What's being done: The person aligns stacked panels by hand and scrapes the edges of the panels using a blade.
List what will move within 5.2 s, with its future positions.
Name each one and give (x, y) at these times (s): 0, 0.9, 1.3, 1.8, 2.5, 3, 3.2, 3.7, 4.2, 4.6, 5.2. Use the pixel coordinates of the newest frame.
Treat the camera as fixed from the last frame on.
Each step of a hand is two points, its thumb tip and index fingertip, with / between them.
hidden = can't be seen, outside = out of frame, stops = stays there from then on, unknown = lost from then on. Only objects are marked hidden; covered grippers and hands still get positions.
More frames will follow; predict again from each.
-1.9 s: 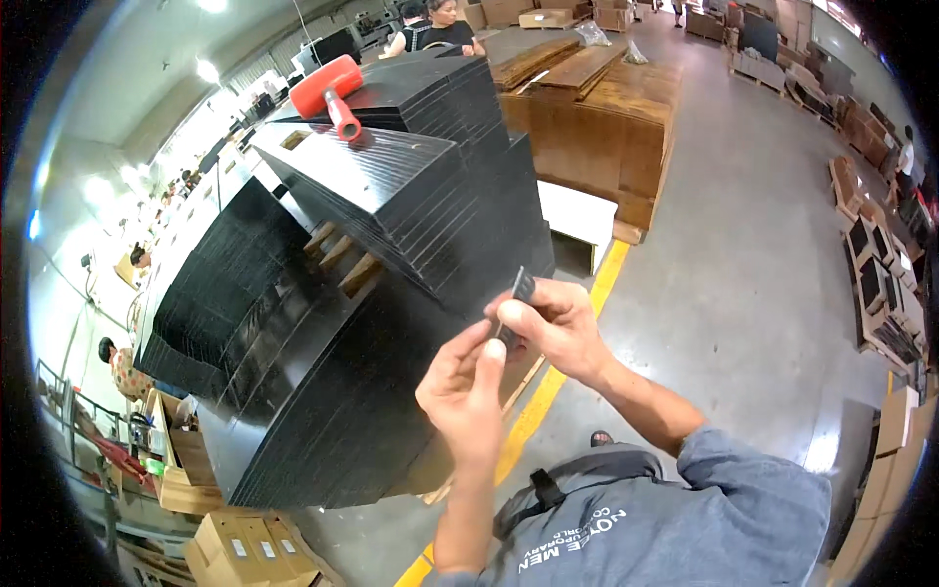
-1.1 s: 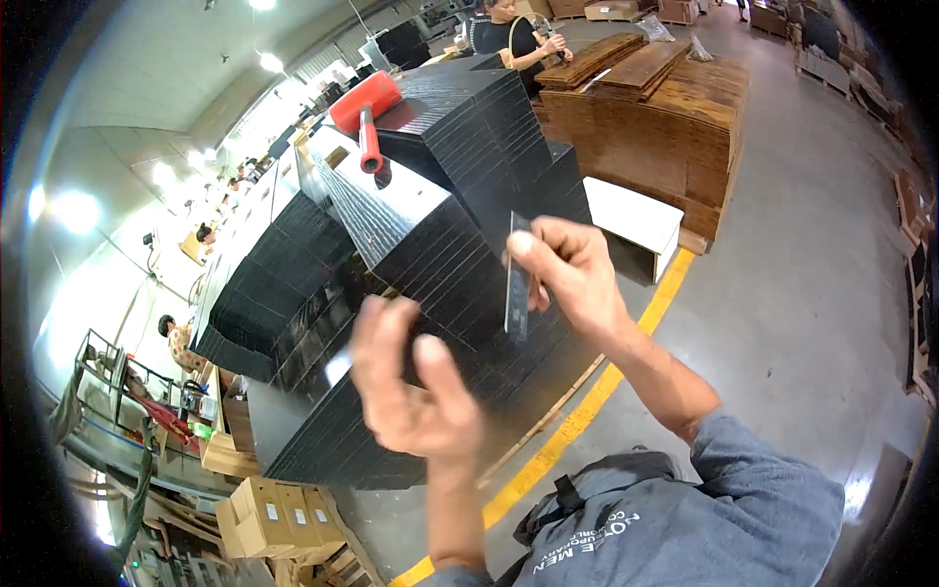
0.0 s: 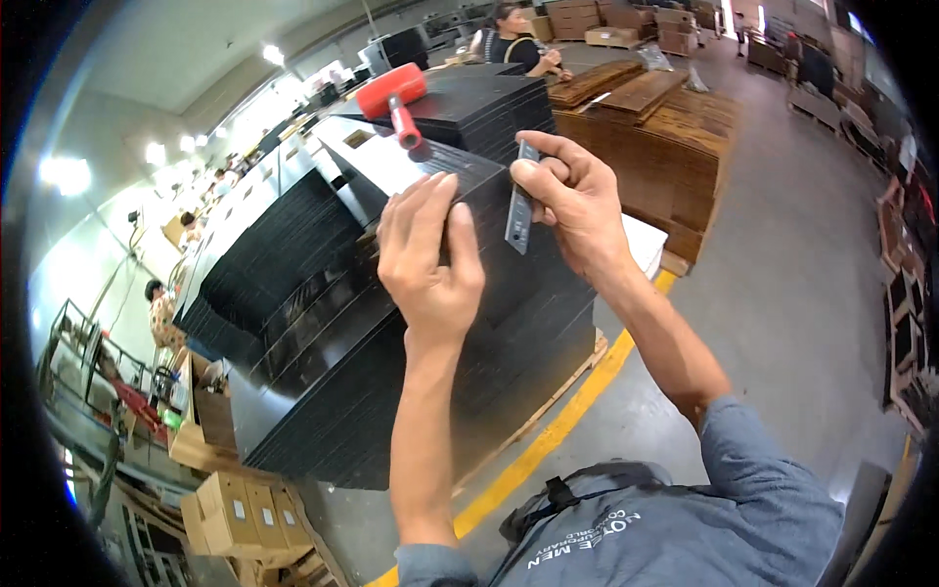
flat metal scraper blade: (521, 198) (548, 223) (564, 241) (565, 209) (565, 164) (543, 151) (540, 151) (542, 152) (533, 154) (546, 152) (503, 83)
left hand: (453, 207)/(451, 179) (535, 235)/(553, 251) (544, 231)/(562, 251) (478, 167)/(448, 151) (488, 168)/(474, 140) (478, 177)/(467, 149) (478, 174)/(468, 145) (480, 169)/(471, 141) (475, 171)/(469, 146) (482, 166)/(476, 142) (430, 79)/(430, 59)
right hand: (518, 168)/(518, 145) (569, 199)/(566, 189) (580, 235)/(585, 219) (586, 187)/(590, 182) (574, 145)/(566, 130) (541, 130)/(539, 145) (541, 130)/(534, 132) (543, 132)/(530, 136) (533, 138)/(525, 138) (550, 138)/(544, 139) (504, 62)/(498, 72)

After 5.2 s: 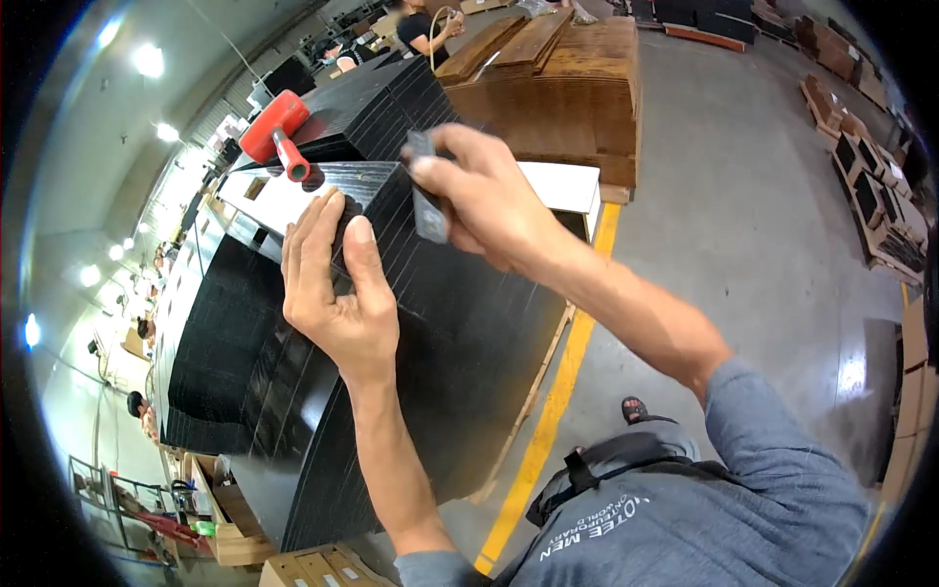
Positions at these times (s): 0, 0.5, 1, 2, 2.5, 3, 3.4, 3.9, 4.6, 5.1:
flat metal scraper blade: (425, 186) (432, 198) (536, 240) (538, 260) (529, 268) (546, 280) (556, 300) (559, 291) (543, 279) (556, 296)
left hand: (350, 225)/(338, 196) (360, 233)/(349, 205) (373, 309)/(348, 284) (526, 306)/(560, 318) (513, 310)/(551, 321) (532, 310)/(564, 325) (542, 327)/(570, 342) (550, 315)/(575, 328) (538, 305)/(567, 321) (549, 319)/(576, 333)
right hand: (420, 167)/(412, 169) (426, 187)/(419, 181) (540, 231)/(537, 231) (538, 212)/(556, 248) (526, 221)/(544, 257) (543, 235)/(558, 270) (553, 262)/(568, 294) (554, 253)/(570, 284) (539, 240)/(558, 274) (551, 257)/(571, 287)

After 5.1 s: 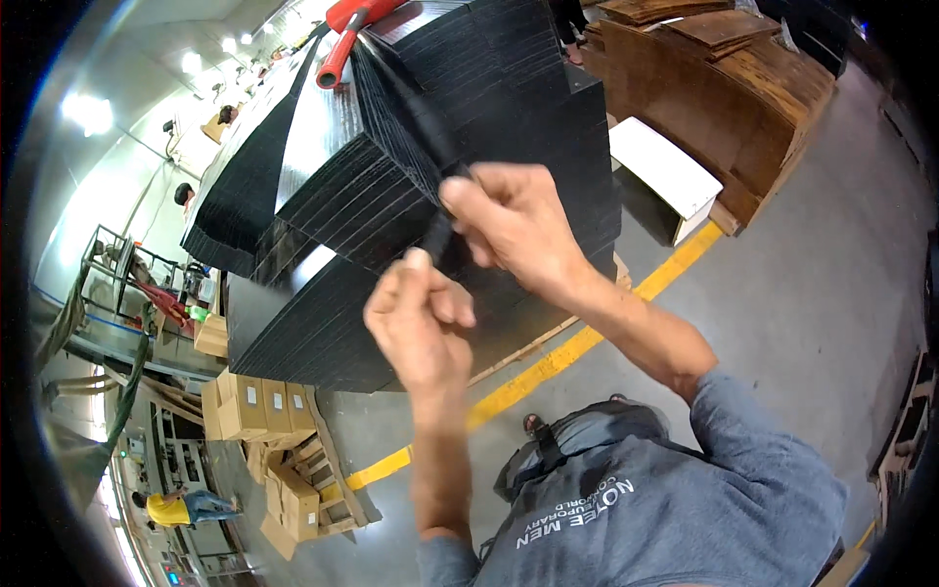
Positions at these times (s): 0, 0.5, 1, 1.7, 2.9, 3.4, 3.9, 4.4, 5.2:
flat metal scraper blade: (437, 235) (487, 262) (474, 240) (514, 304) (474, 438) (480, 451) (362, 353) (417, 276) (377, 185)
left hand: (415, 255)/(439, 288) (466, 270)/(478, 296) (445, 252)/(461, 285) (496, 306)/(501, 322) (456, 453)/(482, 467) (464, 463)/(492, 477) (351, 392)/(377, 416) (403, 298)/(401, 285) (370, 244)/(353, 205)
right hand: (454, 187)/(470, 235) (497, 225)/(508, 260) (482, 200)/(499, 244) (517, 268)/(528, 293) (462, 280)/(448, 168) (463, 198)/(423, 167) (401, 211)/(376, 181) (475, 247)/(439, 242) (404, 99)/(371, 98)

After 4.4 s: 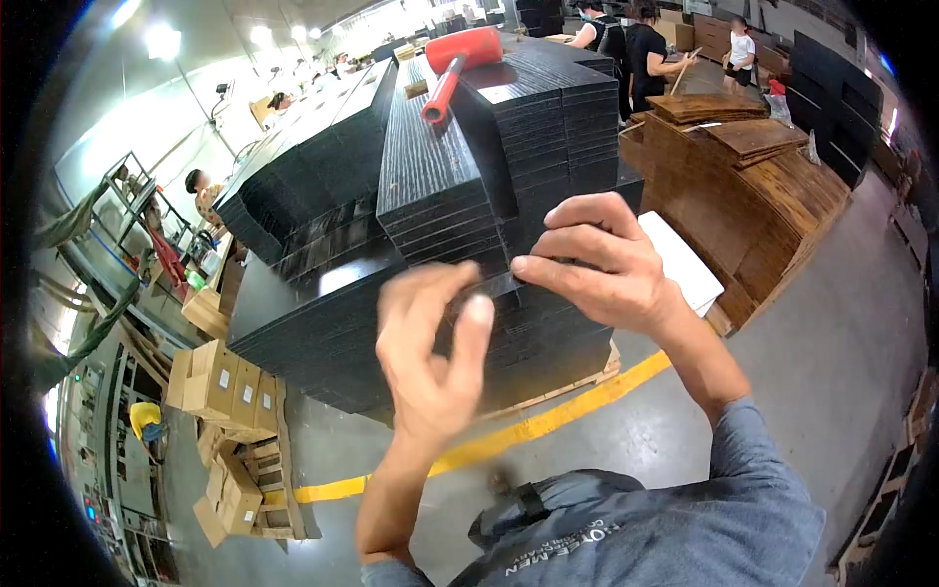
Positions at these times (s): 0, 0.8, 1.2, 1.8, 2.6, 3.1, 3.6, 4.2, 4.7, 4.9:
flat metal scraper blade: (496, 285) (492, 198) (518, 172) (535, 170) (532, 169) (553, 245) (552, 254) (521, 324) (529, 255) (521, 221)
left hand: (481, 299)/(480, 289) (469, 244)/(472, 205) (501, 218)/(512, 176) (505, 216)/(536, 170) (500, 242)/(540, 172) (517, 298)/(546, 234) (518, 310)/(545, 245) (501, 353)/(519, 324) (495, 288)/(523, 247) (479, 256)/(510, 212)
right hand: (544, 276)/(526, 261) (529, 139)/(499, 127) (505, 147)/(464, 150) (522, 133)/(488, 125) (524, 124)/(491, 116) (527, 127)/(490, 118) (528, 135)/(493, 126) (531, 231)/(527, 168) (538, 264)/(538, 238) (541, 223)/(542, 199)

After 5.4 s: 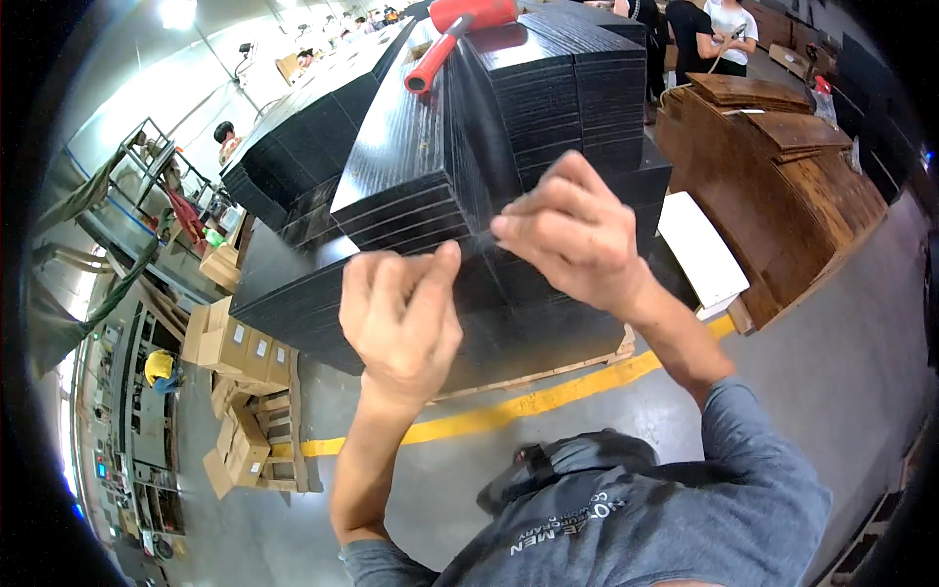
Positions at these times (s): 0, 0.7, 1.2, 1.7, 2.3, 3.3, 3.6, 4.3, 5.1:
flat metal scraper blade: (475, 244) (460, 241) (466, 235) (449, 226) (494, 264) (532, 360) (511, 316) (473, 222) (478, 247)
left hand: (438, 283)/(453, 246) (423, 277)/(441, 246) (428, 268)/(449, 240) (412, 274)/(432, 241) (449, 297)/(469, 263) (522, 379)/(521, 381) (488, 356)/(509, 367) (447, 251)/(487, 286) (469, 280)/(507, 310)
right hand: (498, 236)/(502, 224) (489, 233)/(500, 225) (496, 228)/(510, 223) (490, 226)/(502, 222) (523, 251)/(524, 241) (555, 339)/(546, 331) (544, 295)/(537, 275) (481, 164)/(491, 225) (485, 196)/(497, 251)

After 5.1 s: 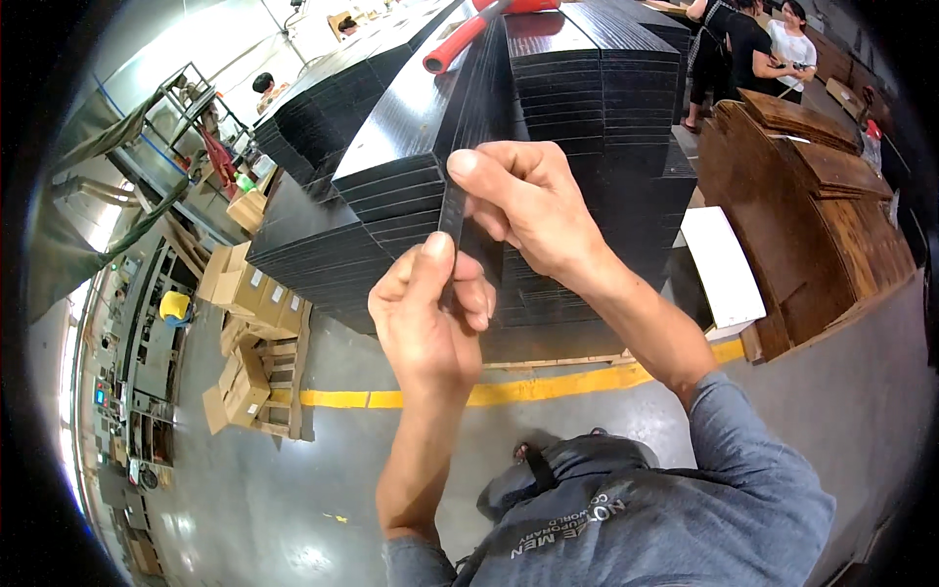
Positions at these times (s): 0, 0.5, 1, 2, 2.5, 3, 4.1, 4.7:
flat metal scraper blade: (452, 213) (458, 216) (468, 216) (307, 226) (322, 199) (324, 194) (303, 164) (314, 196)
left hand: (436, 244)/(472, 279) (445, 245)/(476, 278) (459, 249)/(492, 283) (317, 243)/(341, 218) (328, 217)/(351, 198) (333, 215)/(365, 206) (329, 175)/(351, 151) (334, 218)/(366, 202)
right hand: (463, 164)/(475, 220) (468, 172)/(486, 227) (483, 171)/(500, 229) (465, 201)/(476, 198) (428, 198)/(449, 151) (434, 187)/(446, 155) (437, 145)/(446, 110) (506, 171)/(503, 156)

